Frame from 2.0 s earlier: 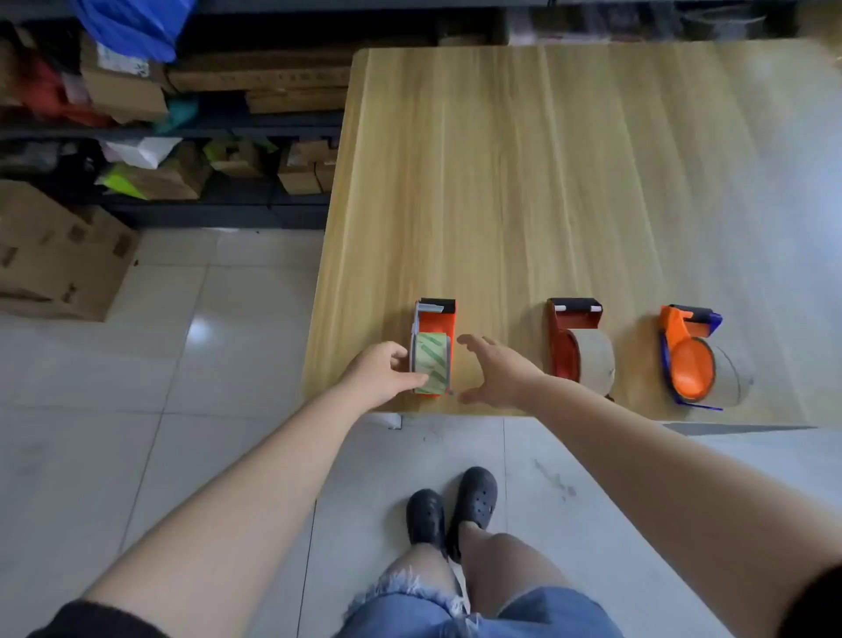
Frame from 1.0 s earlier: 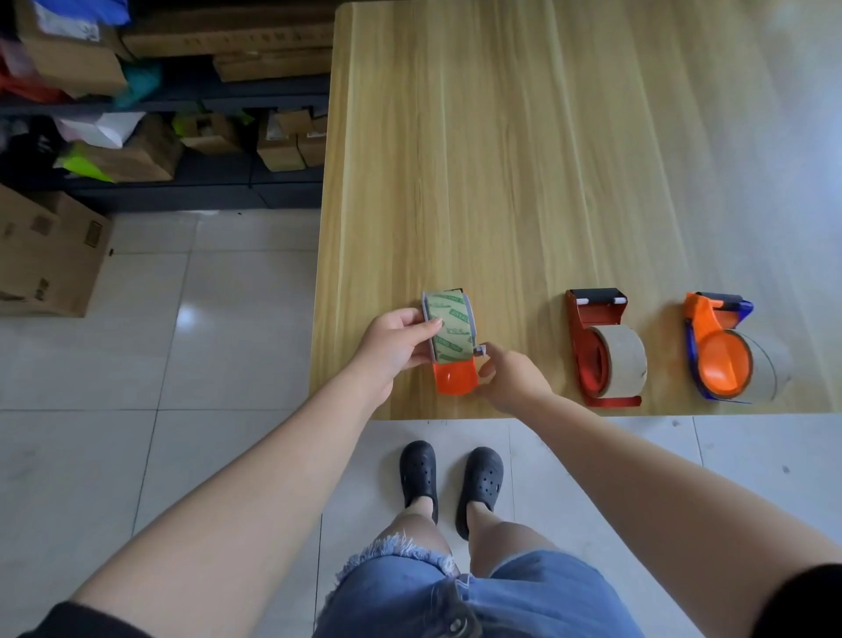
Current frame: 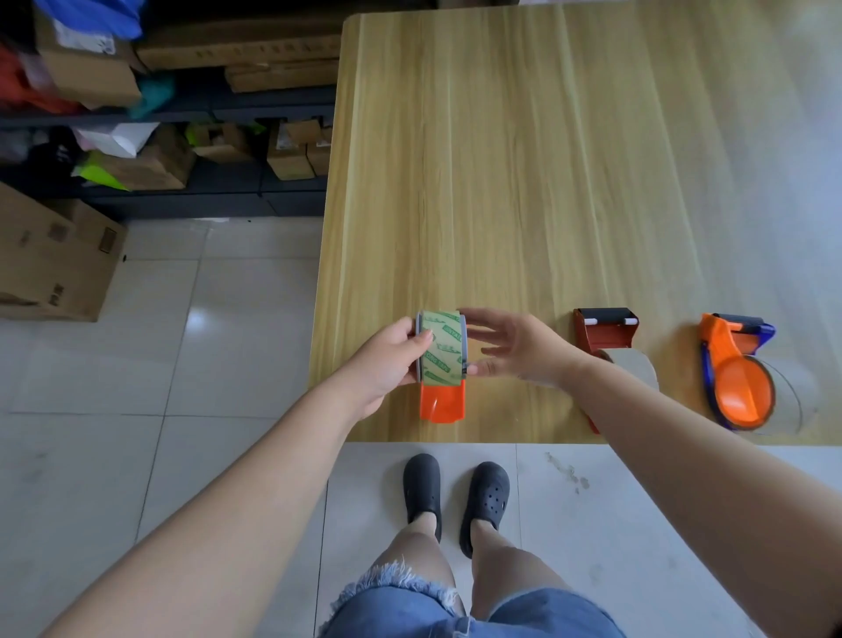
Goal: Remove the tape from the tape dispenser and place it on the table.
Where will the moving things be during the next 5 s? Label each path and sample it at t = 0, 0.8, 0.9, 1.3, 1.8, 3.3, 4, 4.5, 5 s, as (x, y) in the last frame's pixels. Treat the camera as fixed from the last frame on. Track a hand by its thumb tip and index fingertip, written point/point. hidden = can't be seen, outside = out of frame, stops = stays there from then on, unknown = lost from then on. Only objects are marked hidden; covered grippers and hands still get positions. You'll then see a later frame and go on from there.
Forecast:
orange and gray tape dispenser: (442, 378) (443, 376) (443, 374) (432, 365) (435, 358) (455, 348) (451, 353) (440, 335) (450, 344)
green-printed used tape roll: (442, 347) (449, 341) (450, 338) (442, 334) (435, 332) (448, 318) (463, 330) (462, 341) (478, 354)
left hand: (429, 330)/(444, 330) (449, 367)/(446, 324) (453, 364)/(448, 320) (440, 357)/(435, 322) (433, 356)/(432, 331) (447, 351)/(430, 289) (467, 361)/(459, 293) (467, 378)/(457, 302) (458, 387)/(446, 322)
right hand: (464, 374)/(456, 313) (471, 363)/(460, 313) (468, 362)/(460, 311) (462, 360)/(460, 351) (445, 351)/(444, 353) (471, 340)/(461, 340) (478, 352)/(469, 347) (461, 347)/(476, 319) (469, 364)/(474, 340)

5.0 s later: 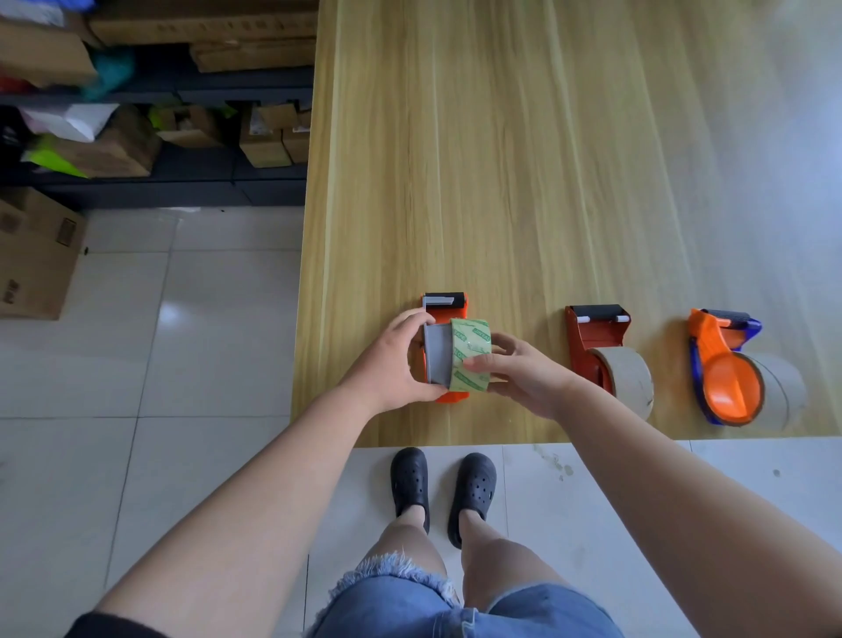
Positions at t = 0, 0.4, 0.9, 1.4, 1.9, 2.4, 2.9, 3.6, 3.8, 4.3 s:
green-printed used tape roll: (471, 355) (492, 349) (479, 338) (486, 267) stops
red tape dispenser: (601, 346) (601, 346) (601, 346) (601, 346) (601, 346) (601, 346) (626, 371) (611, 368) (607, 368) (599, 366)
cardboard tape roll with red lining: (624, 379) (624, 379) (624, 379) (624, 379) (624, 379) (631, 387) (637, 365) (648, 350) (684, 326) (645, 287)
left hand: (451, 391)/(438, 323) (437, 405)/(428, 335) (453, 398)/(419, 321) (423, 289)/(422, 277) (524, 302)/(524, 295) (621, 394)/(601, 390) (627, 365)/(640, 354) (597, 339)/(616, 348) (591, 360)/(610, 370) (582, 362)/(578, 368)
right hand: (462, 367)/(467, 340) (481, 365)/(485, 331) (465, 360)/(491, 306) (478, 295)/(497, 225) (557, 302)/(567, 254) (623, 409)/(618, 334) (620, 415)/(624, 321) (643, 382)/(638, 309) (674, 350)/(670, 286) (639, 314)/(647, 237)

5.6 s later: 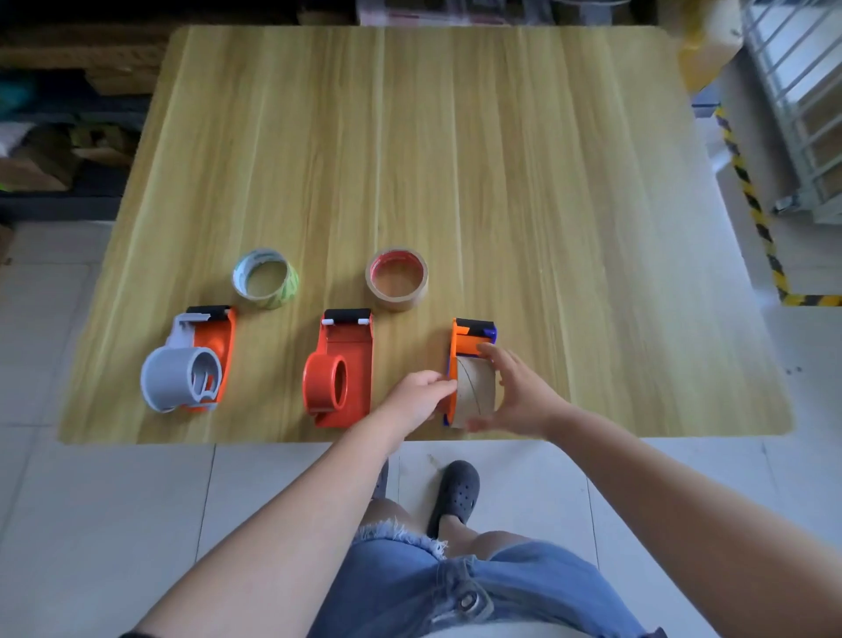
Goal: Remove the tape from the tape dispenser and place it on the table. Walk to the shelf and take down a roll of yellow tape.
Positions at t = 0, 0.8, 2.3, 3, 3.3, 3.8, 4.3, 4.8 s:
green-printed used tape roll: (264, 279) (264, 279) (264, 279) (264, 279) (266, 277) (282, 245) (393, 244) (397, 256)
orange and blue tape dispenser: (468, 368) (465, 367) (449, 347) stops
gray cardboard tape roll: (475, 392) (490, 377) (398, 260) (382, 260) (395, 267) stops
left hand: (456, 379)/(460, 384) (451, 374)/(458, 364) (377, 256)/(374, 254) (337, 244)/(343, 237) (242, 264)/(236, 246) (245, 253)/(249, 232) (345, 240)/(353, 228) (361, 253)/(365, 240)
right hand: (460, 429)/(471, 349) (486, 415)/(484, 345) (370, 276)/(403, 220) (351, 269)/(363, 224) (282, 273)/(305, 242) (298, 242)/(308, 219) (415, 227)/(411, 224) (419, 244)/(416, 232)

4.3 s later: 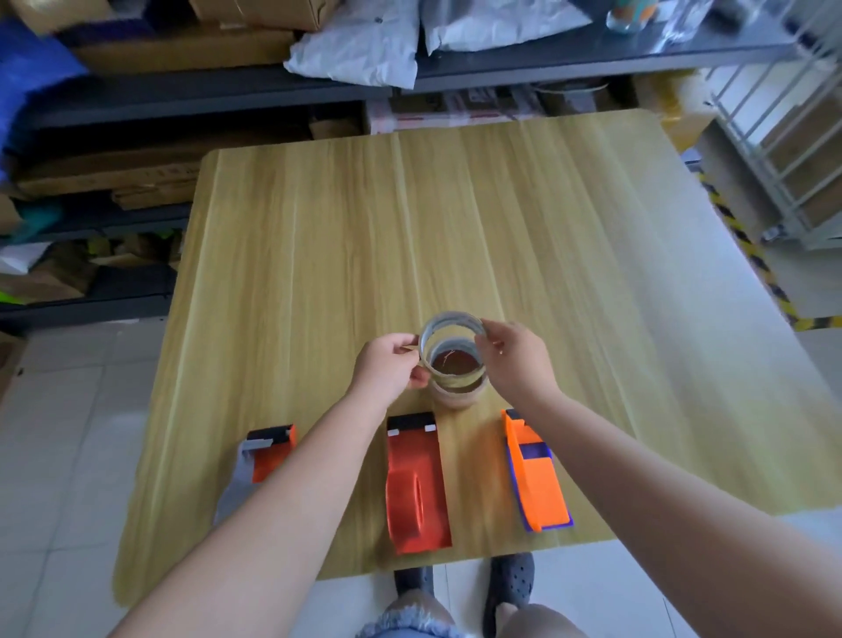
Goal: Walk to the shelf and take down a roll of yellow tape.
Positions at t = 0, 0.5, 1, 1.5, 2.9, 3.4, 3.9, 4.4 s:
left hand: (412, 355)/(414, 338) (427, 365)/(425, 347) (439, 361)/(429, 370) (436, 327)/(428, 346) unknown
right hand: (481, 335)/(471, 328) (484, 349)/(475, 334) (472, 358)/(491, 349) (458, 340)/(461, 337) unknown

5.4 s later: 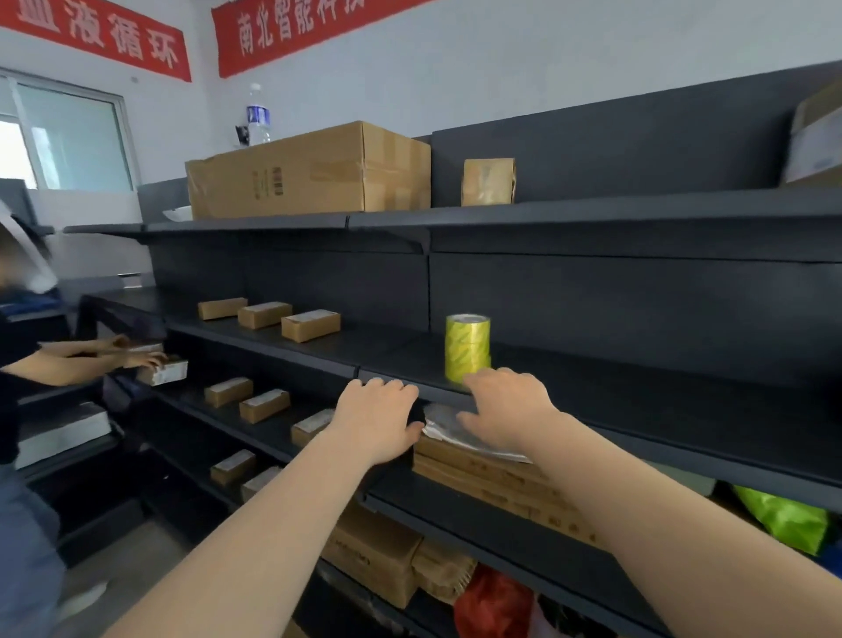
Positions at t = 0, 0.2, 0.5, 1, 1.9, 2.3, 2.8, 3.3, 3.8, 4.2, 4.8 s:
yellow tape roll: (467, 328) (467, 328) (467, 328) (467, 325) (487, 314) (626, 341) outside hidden hidden hidden hidden
stack of yellow tape rolls: (467, 359) (467, 359) (467, 359) (466, 361) (481, 349) (608, 387) outside hidden hidden hidden hidden
left hand: (425, 417)/(416, 388) (429, 384)/(422, 364) (438, 358)/(436, 337) (449, 325)/(447, 328) (472, 313)/(474, 313) (598, 332)/(609, 336) outside unknown
right hand: (457, 407)/(469, 394) (458, 378)/(467, 360) (465, 358)/(478, 343) (475, 318)/(486, 321) (494, 314)/(489, 317) (630, 340)/(629, 352) outside unknown

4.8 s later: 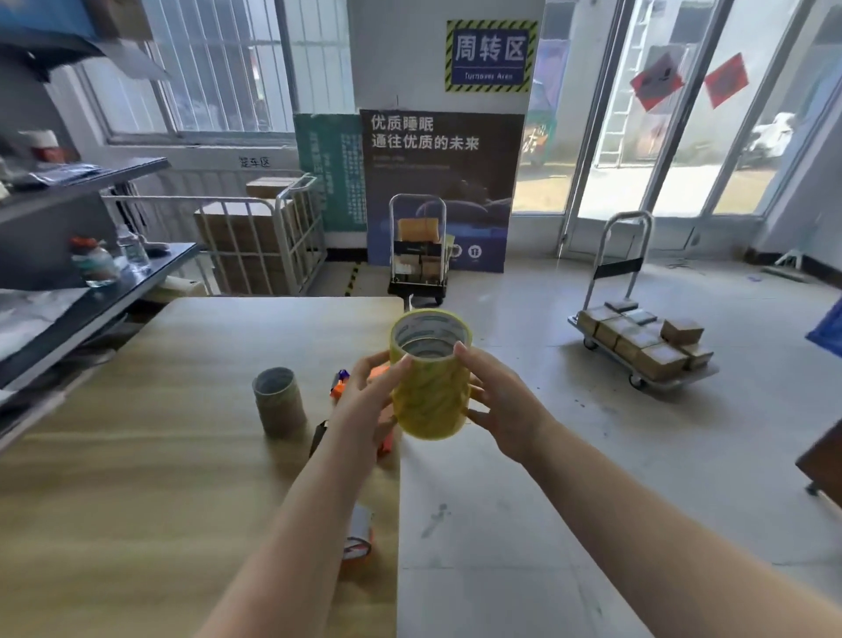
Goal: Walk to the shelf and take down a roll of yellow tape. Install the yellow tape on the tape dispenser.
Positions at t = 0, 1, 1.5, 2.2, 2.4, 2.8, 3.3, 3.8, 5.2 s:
orange and gray tape dispenser: (357, 537) (357, 537) (357, 537) (357, 537) (357, 537) (357, 537) (357, 537) (357, 537) (319, 527)
yellow tape roll: (430, 342) (322, 311) (242, 392) (247, 459) (249, 458) (253, 446) (277, 426) (334, 442) (343, 464)
stack of yellow tape rolls: (430, 399) (349, 338) (274, 409) (276, 466) stops
left hand: (416, 358)/(403, 355) (328, 322)/(309, 326) (254, 395)/(237, 406) (259, 465)/(242, 475) (263, 465)/(242, 474) (260, 447)/(223, 461) (285, 404)/(258, 424) (322, 435)/(318, 441) (346, 508)/(303, 519)
right hand: (451, 344)/(441, 351) (339, 304)/(321, 320) (255, 382)/(240, 401) (262, 450)/(244, 463) (268, 454)/(244, 461) (258, 433)/(244, 445) (275, 420)/(264, 431) (348, 443)/(304, 465) (347, 458)/(334, 490)

